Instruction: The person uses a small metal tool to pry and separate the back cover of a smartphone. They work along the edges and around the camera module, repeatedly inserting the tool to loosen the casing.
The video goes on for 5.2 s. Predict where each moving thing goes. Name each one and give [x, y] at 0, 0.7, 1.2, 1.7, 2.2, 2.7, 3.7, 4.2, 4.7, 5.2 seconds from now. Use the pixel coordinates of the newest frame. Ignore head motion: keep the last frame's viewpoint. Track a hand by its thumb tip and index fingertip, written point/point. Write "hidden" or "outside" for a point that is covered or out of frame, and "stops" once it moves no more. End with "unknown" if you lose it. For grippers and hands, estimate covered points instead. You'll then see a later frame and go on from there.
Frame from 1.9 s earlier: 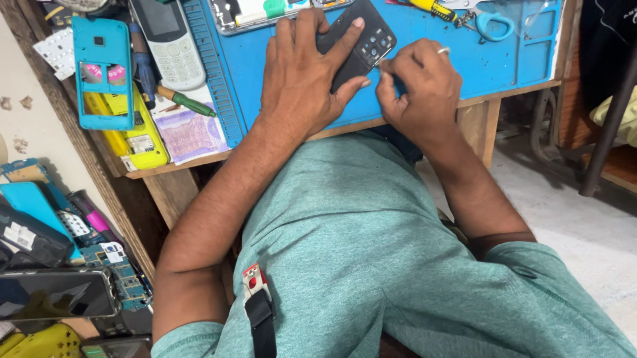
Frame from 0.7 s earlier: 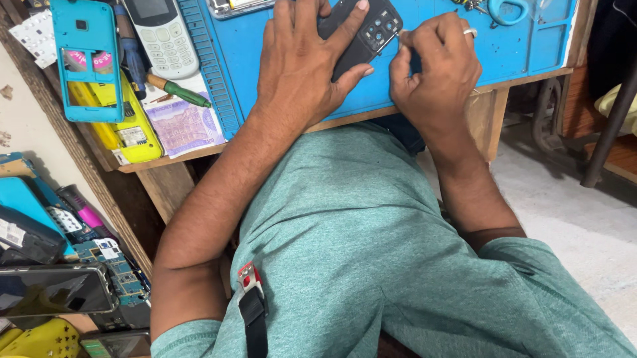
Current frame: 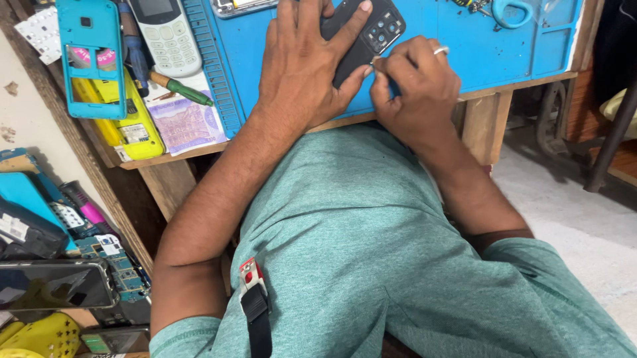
black smartphone back cover: [351, 39] [352, 36] [352, 35] [352, 35] [350, 36] [351, 33] [345, 45] [345, 49] stops
small metal pry tool: [379, 64] [406, 37] [404, 42] [388, 56] [403, 44] [413, 39] [409, 54] [382, 71] [377, 70] [387, 66]
left hand: [366, 71]/[363, 5] [368, 69]/[362, 2] [368, 69]/[364, 2] [367, 69]/[364, 1] [368, 71]/[367, 1] [366, 71]/[364, 2] [357, 86]/[353, 40] [350, 82]/[349, 55] stops
right hand: [383, 69]/[388, 68] [413, 49]/[410, 39] [404, 53]/[403, 49] [392, 56]/[393, 53] [406, 50]/[405, 44] [407, 51]/[408, 48] [425, 61]/[410, 50] [390, 72]/[380, 72] [388, 75]/[382, 73] [397, 68]/[387, 62]

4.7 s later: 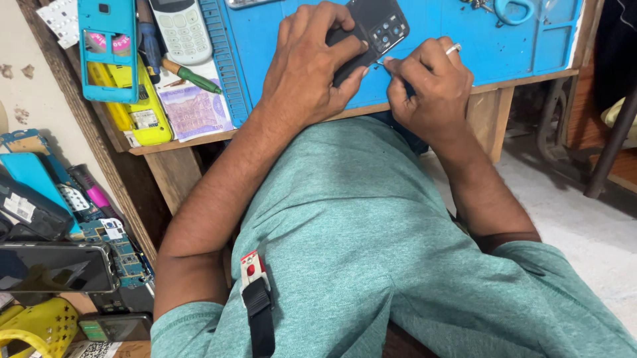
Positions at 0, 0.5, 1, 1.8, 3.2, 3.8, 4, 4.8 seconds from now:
small metal pry tool: [386, 66] [396, 61] [388, 64] [398, 58] [427, 49] [419, 51] [419, 49] [426, 44]
left hand: [363, 76]/[361, 50] [365, 76]/[361, 49] [363, 78]/[363, 49] [363, 77]/[361, 49] [387, 61]/[369, 62] [384, 79]/[375, 65] [376, 135]/[374, 126] [384, 87]/[372, 78]
right hand: [397, 70]/[391, 68] [406, 63]/[396, 57] [402, 71]/[396, 66] [406, 68]/[397, 61] [440, 58]/[435, 49] [428, 57]/[416, 33] [427, 56]/[418, 36] [437, 53]/[429, 32]

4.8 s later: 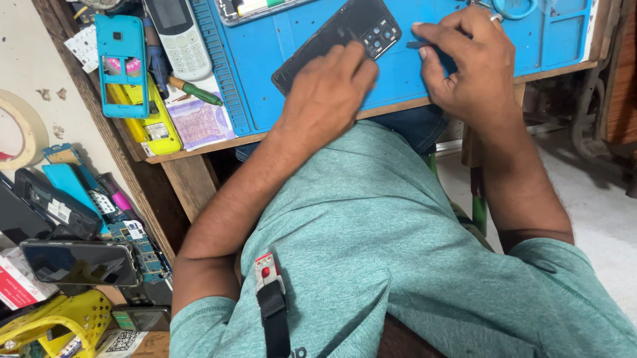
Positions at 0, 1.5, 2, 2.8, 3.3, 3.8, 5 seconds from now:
black smartphone back cover: [336, 48] [343, 53] [346, 50] [345, 48] [345, 46] [343, 47] [353, 52]
small metal pry tool: [419, 45] [396, 42] [388, 25] [385, 27] [392, 32] [391, 40] [390, 38]
left hand: [379, 90]/[367, 81] [365, 80]/[369, 33] [365, 79]/[369, 32] [363, 76]/[377, 29] [364, 77]/[374, 32] [360, 78]/[379, 30] [366, 84]/[384, 37]
right hand: [432, 53]/[421, 33] [414, 54]/[402, 48] [405, 42]/[399, 39] [401, 42]/[396, 35] [407, 45]/[400, 41] [405, 54]/[397, 51] [411, 44]/[406, 44]

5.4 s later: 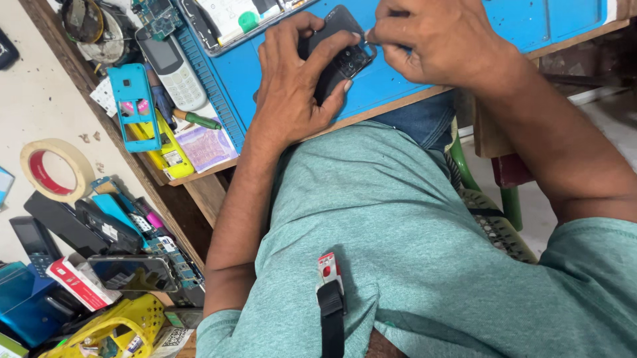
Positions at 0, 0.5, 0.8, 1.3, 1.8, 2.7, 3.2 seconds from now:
small metal pry tool: [367, 41] [371, 43] [359, 23] [376, 43] [358, 33] [364, 37] [364, 39]
right hand: [389, 39]/[384, 40] [392, 38]/[386, 42] [387, 23]/[373, 26] [392, 43]/[384, 44] [381, 32]/[372, 37] stops

